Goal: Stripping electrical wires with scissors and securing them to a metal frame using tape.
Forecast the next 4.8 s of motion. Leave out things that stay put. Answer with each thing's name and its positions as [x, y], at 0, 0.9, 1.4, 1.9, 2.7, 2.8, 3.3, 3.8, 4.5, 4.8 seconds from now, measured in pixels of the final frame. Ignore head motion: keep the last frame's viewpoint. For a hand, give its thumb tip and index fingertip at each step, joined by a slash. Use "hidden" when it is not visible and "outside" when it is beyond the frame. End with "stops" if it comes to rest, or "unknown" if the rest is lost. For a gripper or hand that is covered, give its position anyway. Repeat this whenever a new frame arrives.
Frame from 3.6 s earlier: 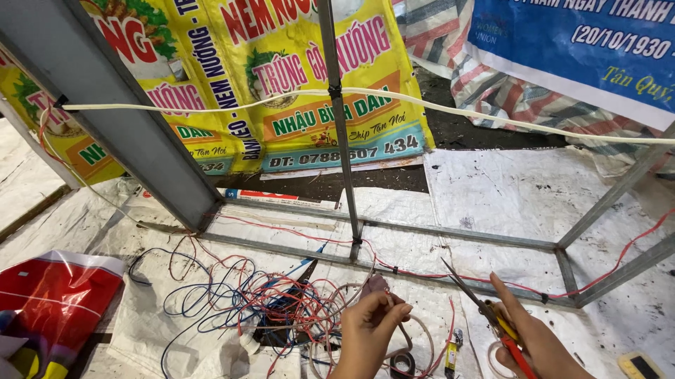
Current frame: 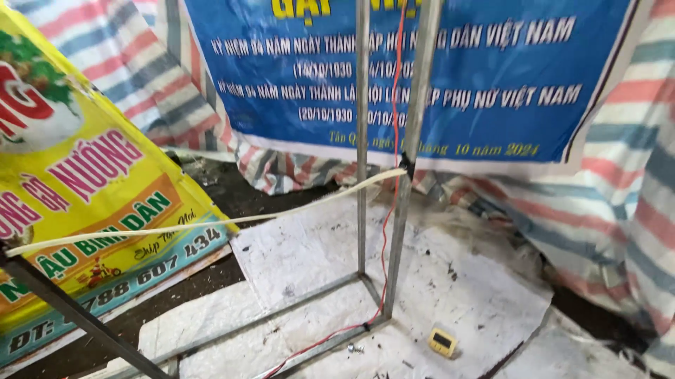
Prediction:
gray-backed brown sandpaper piece: hidden hidden [432, 329] [460, 255] [429, 58] [423, 97] [420, 129] hidden hidden hidden
pinkish-brown electrical wire: hidden [289, 345] [310, 350] [321, 336] hidden hidden hidden hidden hidden hidden

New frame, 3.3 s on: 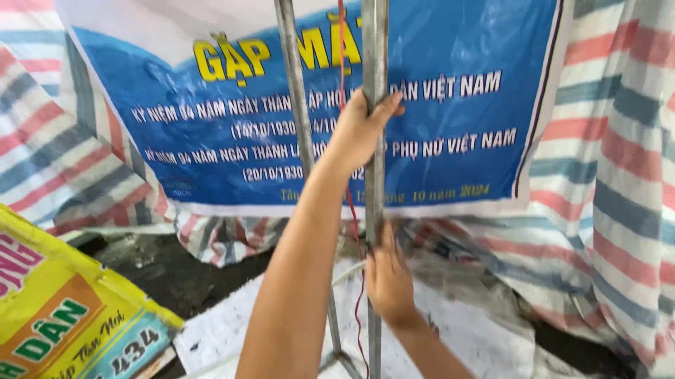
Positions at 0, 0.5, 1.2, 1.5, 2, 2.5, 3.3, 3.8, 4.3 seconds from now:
gray-backed brown sandpaper piece: [380, 234] hidden hidden hidden [378, 374] hidden hidden hidden outside
left hand: [397, 98]/[395, 103] [399, 103]/[394, 108] [387, 124]/[375, 116] [405, 358]/[388, 327] [383, 285]/[374, 304] [384, 285]/[375, 303] stops
right hand: [371, 252]/[378, 249] [392, 262]/[394, 266] [386, 336]/[378, 324] [388, 346]/[367, 353] [381, 373]/[367, 369] [380, 358]/[369, 350] outside [382, 374]/[372, 372] outside

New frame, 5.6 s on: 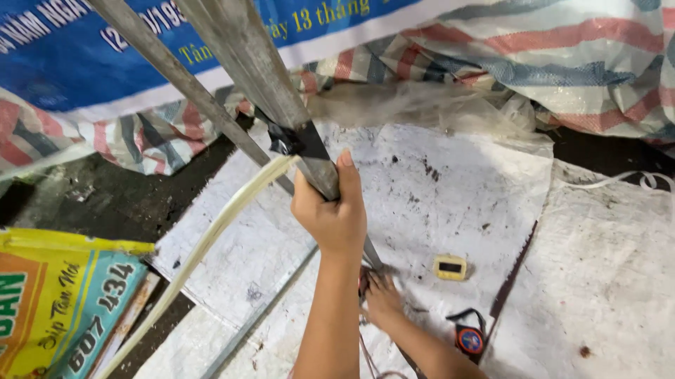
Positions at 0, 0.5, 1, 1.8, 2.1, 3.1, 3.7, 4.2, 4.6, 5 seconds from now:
gray-backed brown sandpaper piece: [371, 276] [380, 274] [390, 276] [339, 307] [339, 307] [315, 344] outside [328, 326] outside [322, 327]
left hand: [344, 161]/[337, 189] [349, 157]/[338, 186] [351, 158]/[340, 189] outside outside outside outside outside outside outside
right hand: [357, 310]/[365, 288] [362, 306]/[369, 284] [390, 269]/[374, 265] [346, 327]/[336, 314] [347, 327]/[335, 312] [320, 362]/[314, 349] outside [327, 343]/[321, 326] outside [328, 344]/[324, 331]

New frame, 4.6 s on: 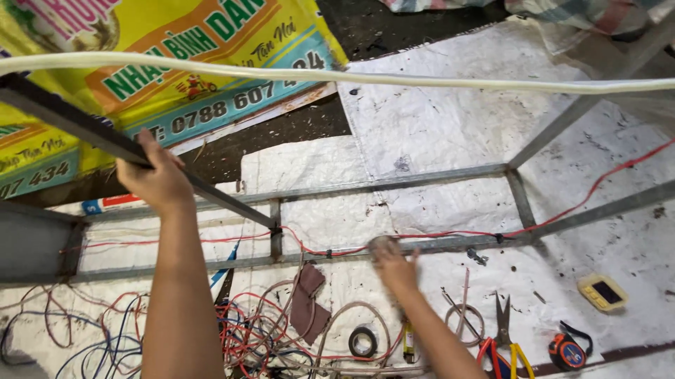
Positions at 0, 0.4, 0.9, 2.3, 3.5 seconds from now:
gray-backed brown sandpaper piece: [383, 247] [440, 235] [360, 237] [373, 243] [468, 239]
left hand: [144, 134]/[151, 147] [152, 133]/[157, 149] [147, 136]/[158, 151] [148, 136]/[155, 151] [145, 140]/[129, 142]
right hand: [373, 263]/[369, 245] [436, 250]/[438, 239] [357, 253]/[355, 243] [375, 258]/[370, 248] [463, 246]/[455, 240]

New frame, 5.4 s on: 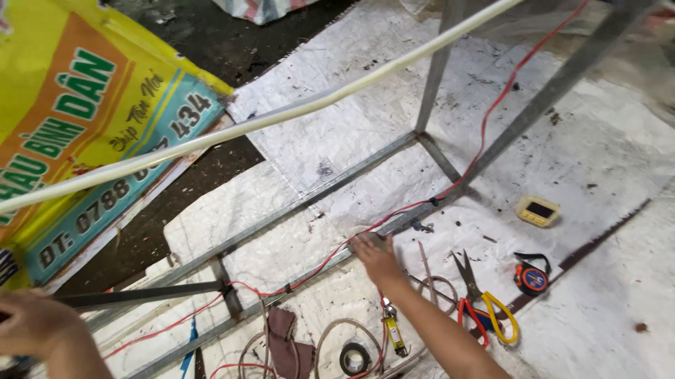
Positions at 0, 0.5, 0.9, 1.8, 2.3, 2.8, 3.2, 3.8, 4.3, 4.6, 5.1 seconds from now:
gray-backed brown sandpaper piece: [364, 241] [357, 225] [230, 291] [246, 298] [237, 301] [240, 299] [241, 300] [240, 310] [235, 297] [240, 302] [230, 301]
right hand: [362, 254]/[354, 242] [356, 239]/[345, 228] [226, 316]/[213, 318] [240, 340]/[227, 325] [229, 348]/[217, 324] [235, 341]/[225, 323] [230, 341]/[222, 321] [231, 332]/[229, 333] [218, 309]/[222, 301] [229, 329]/[222, 326] [227, 319]/[217, 319]

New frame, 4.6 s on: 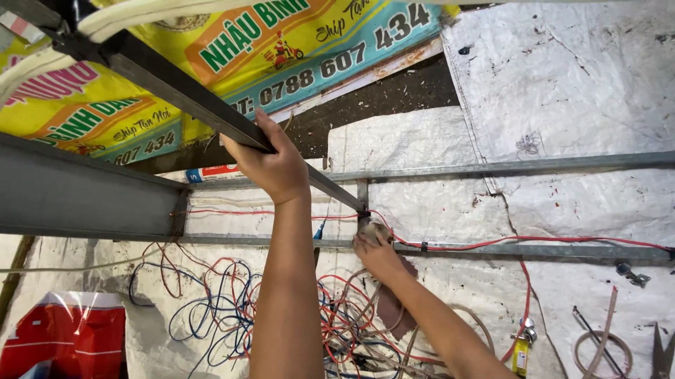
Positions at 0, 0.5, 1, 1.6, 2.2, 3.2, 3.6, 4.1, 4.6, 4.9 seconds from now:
scissors with red and yellow handles: [662, 358] [662, 358] [662, 358] [662, 358] [662, 358] [662, 358] [662, 358] outside stops
gray-backed brown sandpaper piece: [371, 233] [364, 227] [373, 239] [375, 246] [383, 237] [556, 313] [546, 305] stops
left hand: [259, 110]/[225, 112] [265, 116]/[225, 121] [271, 114]/[231, 117] [271, 117]/[238, 119] [256, 113]/[241, 119] [341, 187]/[269, 166] [407, 332]/[397, 306] [398, 322]/[379, 304] [447, 305]/[444, 298] [575, 375]/[562, 367]
right hand: [361, 252]/[356, 245] [364, 242]/[357, 238] [368, 252]/[361, 249] [374, 257]/[364, 254] [384, 255]/[367, 240] [573, 315]/[567, 303] [638, 312]/[644, 300] outside outside outside

